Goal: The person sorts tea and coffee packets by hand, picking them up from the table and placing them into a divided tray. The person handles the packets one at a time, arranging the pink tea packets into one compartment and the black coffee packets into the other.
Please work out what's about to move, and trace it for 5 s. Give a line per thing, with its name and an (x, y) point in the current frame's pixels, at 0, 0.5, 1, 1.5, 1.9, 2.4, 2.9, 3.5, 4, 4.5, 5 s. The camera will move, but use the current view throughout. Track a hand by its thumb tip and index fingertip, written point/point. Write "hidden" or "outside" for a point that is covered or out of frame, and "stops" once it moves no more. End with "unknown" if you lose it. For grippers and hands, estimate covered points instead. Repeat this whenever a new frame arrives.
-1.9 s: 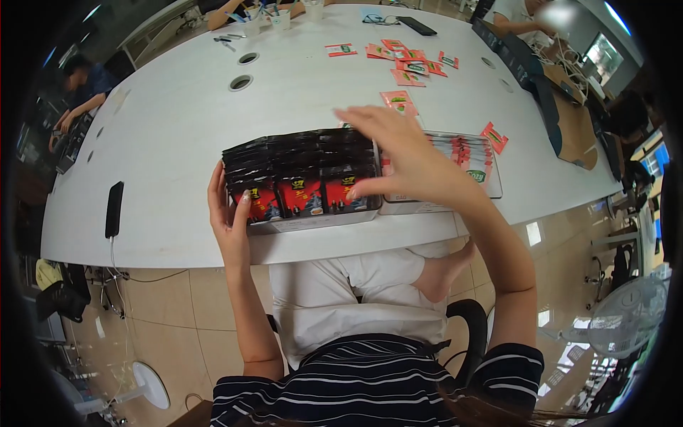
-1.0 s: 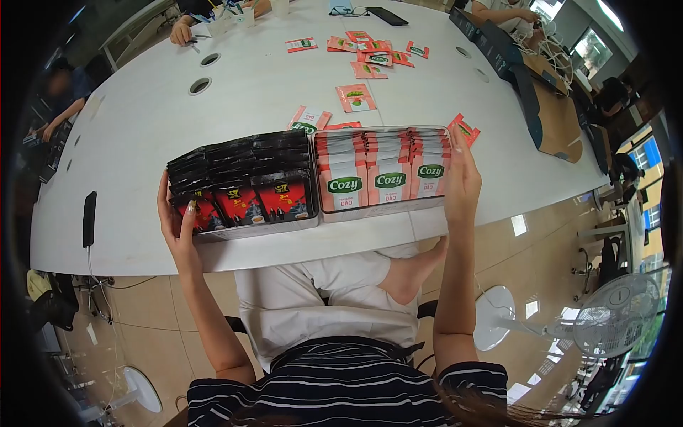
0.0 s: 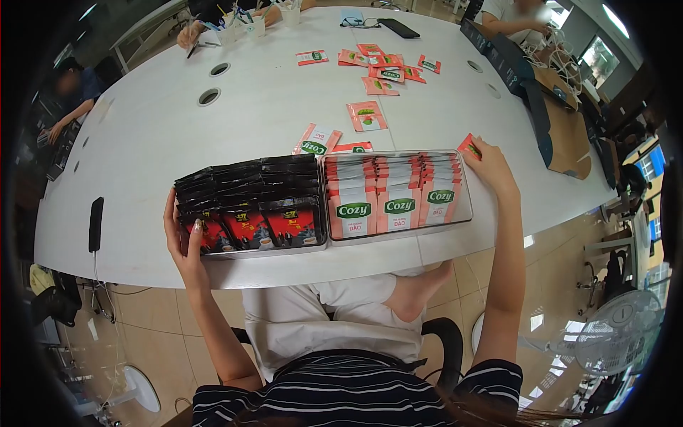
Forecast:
pink Cozy tea packet: (470, 146) (445, 98) (412, 74) (419, 67) (423, 63) (425, 70) (422, 63) (279, 225) (309, 193) (383, 189) (369, 199)
pink Cozy tea packet: (414, 74) (414, 74) (409, 71) hidden hidden hidden hidden (256, 210) (254, 243) (286, 258) (265, 259)
pink Cozy tea packet: (429, 64) (429, 64) (429, 64) (428, 62) (428, 64) (427, 71) (422, 65) (241, 167) (227, 190) (294, 244) (274, 248)
left hand: (196, 224)/(172, 188) (196, 222)/(172, 189) (196, 221)/(173, 189) (191, 220)/(172, 191) (185, 222)/(172, 196) (186, 219)/(175, 192) (182, 230)/(155, 211) (231, 204)/(263, 165) (232, 235)/(238, 207) (286, 236)/(278, 225) (268, 239)/(259, 230)
right hand: (466, 153)/(474, 139) (449, 106)/(443, 92) (410, 80)/(407, 68) (438, 71)/(432, 63) (421, 66)/(419, 58) (433, 75)/(429, 70) (434, 81)/(418, 53) (291, 226)/(243, 197) (290, 223)/(285, 146) (408, 182)/(397, 172) (409, 199)/(390, 200)

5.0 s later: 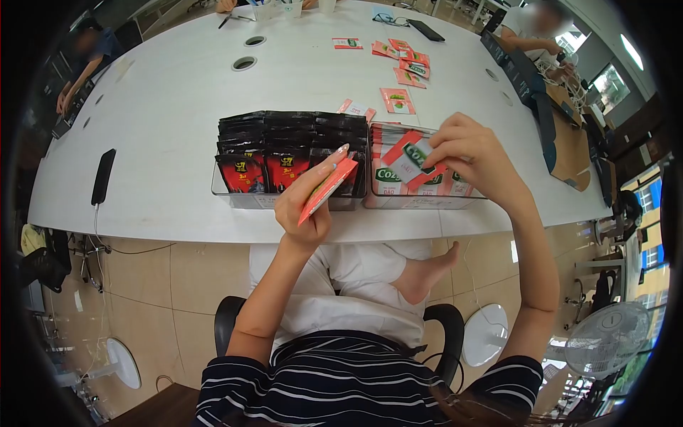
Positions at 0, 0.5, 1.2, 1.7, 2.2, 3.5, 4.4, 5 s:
pink Cozy tea packet: (414, 159) (392, 174) stops
pink Cozy tea packet: (329, 190) (327, 195) (339, 178) (438, 143) (434, 178) stops
pink Cozy tea packet: (328, 189) (326, 194) (304, 185) (309, 189) (333, 201) (370, 202) (474, 164) (464, 180)
left hand: (324, 179)/(323, 164) (330, 184)/(324, 169) (320, 187)/(299, 169) (312, 185)/(308, 169) (334, 190)/(324, 175) (352, 199)/(364, 192) (343, 185)/(354, 178) (343, 184)/(354, 176)
right hand: (446, 165)/(433, 162) (401, 181)/(379, 122) (361, 190)/(362, 163) (460, 145)/(462, 137) (443, 181)/(446, 165) (387, 213)/(374, 186) (498, 161)/(500, 159) (462, 189)/(451, 126)

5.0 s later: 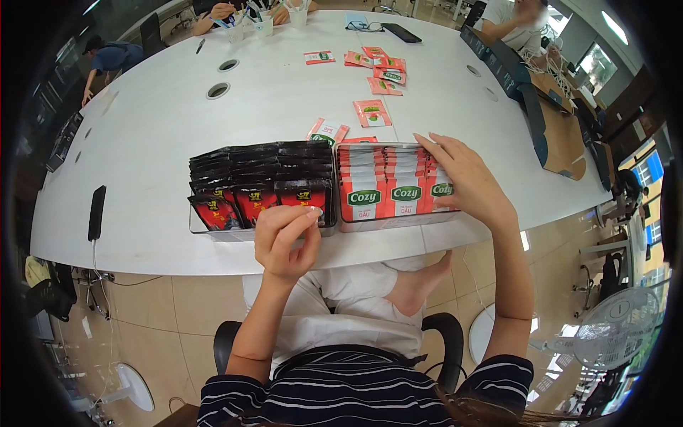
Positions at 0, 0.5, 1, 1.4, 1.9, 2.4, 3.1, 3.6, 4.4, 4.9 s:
pink Cozy tea packet: (371, 113) (371, 113) (371, 113) (371, 113) (360, 96) (318, 136) (368, 96) (363, 107) (292, 206) (315, 197)
pink Cozy tea packet: (327, 133) (327, 133) (327, 133) (327, 133) (327, 133) (313, 144) (359, 108) (357, 110) hidden hidden
pink Cozy tea packet: (385, 88) (385, 88) (385, 88) (385, 88) (385, 88) (385, 88) (385, 88) (375, 114) (294, 161) (310, 134)
left hand: (309, 216)/(313, 210) (312, 220)/(315, 213) (309, 222)/(310, 217) (321, 220)/(328, 208) (325, 223)/(329, 211) (325, 224)/(331, 211) (324, 225)/(332, 211) (324, 221)/(331, 210) (271, 199)/(276, 154) (285, 171)/(255, 131)
right hand: (443, 202)/(422, 138) (416, 207)/(408, 196) (405, 217)/(400, 213) (380, 109)/(377, 100) (361, 110)/(370, 98) (321, 151)/(327, 129) (364, 105)/(373, 92) (366, 118)/(367, 93) (308, 183)/(273, 153) (336, 206)/(309, 154)

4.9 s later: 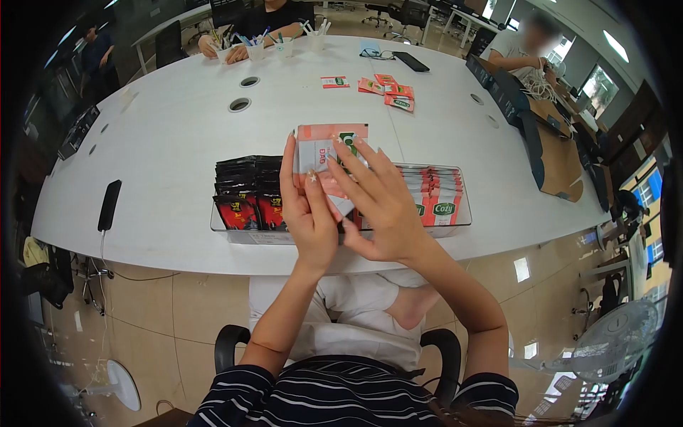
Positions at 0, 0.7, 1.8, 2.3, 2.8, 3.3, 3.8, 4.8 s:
pink Cozy tea packet: (335, 201) (324, 196) (314, 191) (324, 194) (324, 189) (332, 175) (344, 180) (451, 200)
pink Cozy tea packet: hidden (318, 156) (343, 176) (403, 150) (414, 209) stops
pink Cozy tea packet: (332, 149) (405, 154) (374, 212) stops
left hand: (310, 177)/(287, 141) (292, 158)/(288, 130) (321, 175)/(301, 138) (321, 172)/(312, 138) (318, 182)/(305, 139) (338, 190)/(312, 135) (341, 190)/(333, 163) (372, 233)/(379, 202)
right hand: (352, 210)/(333, 164) (415, 150)/(418, 141) (378, 172)/(362, 133) (421, 160)/(419, 145) (416, 210)/(411, 193) (414, 217)/(398, 151) (412, 220)/(393, 155) (455, 204)/(457, 188)

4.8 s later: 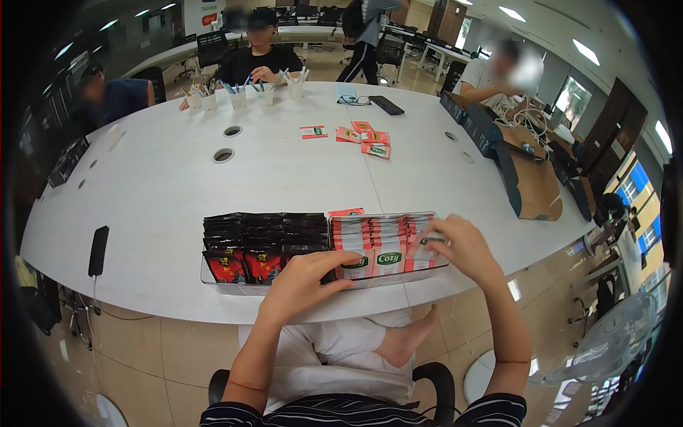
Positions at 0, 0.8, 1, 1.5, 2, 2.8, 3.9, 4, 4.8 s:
left hand: (352, 284)/(358, 255) (349, 282)/(357, 262) (351, 284)/(355, 263) (349, 283)/(353, 264) (350, 281)/(356, 264) outside outside (327, 367)/(330, 373) (319, 166)/(323, 146)
right hand: (431, 248)/(432, 234) (422, 264)/(402, 201) (422, 262)/(401, 204) stops

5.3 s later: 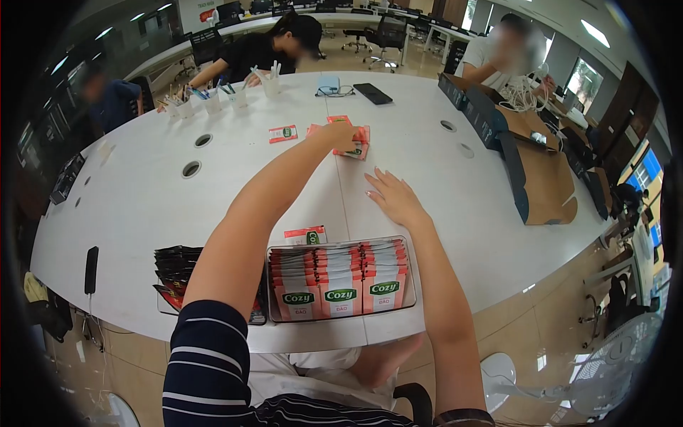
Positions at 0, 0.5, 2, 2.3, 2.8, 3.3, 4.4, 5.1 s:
pink Cozy tea packet: (305, 236) (305, 236) hidden (301, 227) (305, 214) (290, 306) hidden (276, 312)
small bunch of pink tea packets: (355, 135) (355, 140) (185, 346) (192, 342) (203, 334) (206, 335) (193, 331) (198, 331)
pink Cozy tea packet: hidden hidden (241, 327) (245, 325) (246, 319) (246, 320) (235, 313) (305, 285)
left hand: (353, 151)/(355, 138) (347, 141)/(346, 137) (223, 323)/(213, 306) (228, 322)/(216, 302) (227, 319)/(221, 301) (225, 317)/(219, 302) stops
right hand: (369, 195)/(369, 176) (370, 194)/(372, 175) (318, 228)/(315, 222) (310, 236)/(303, 216) (325, 208)/(322, 187) (300, 308)/(290, 289) (254, 315)/(232, 304) (333, 298)/(311, 274)

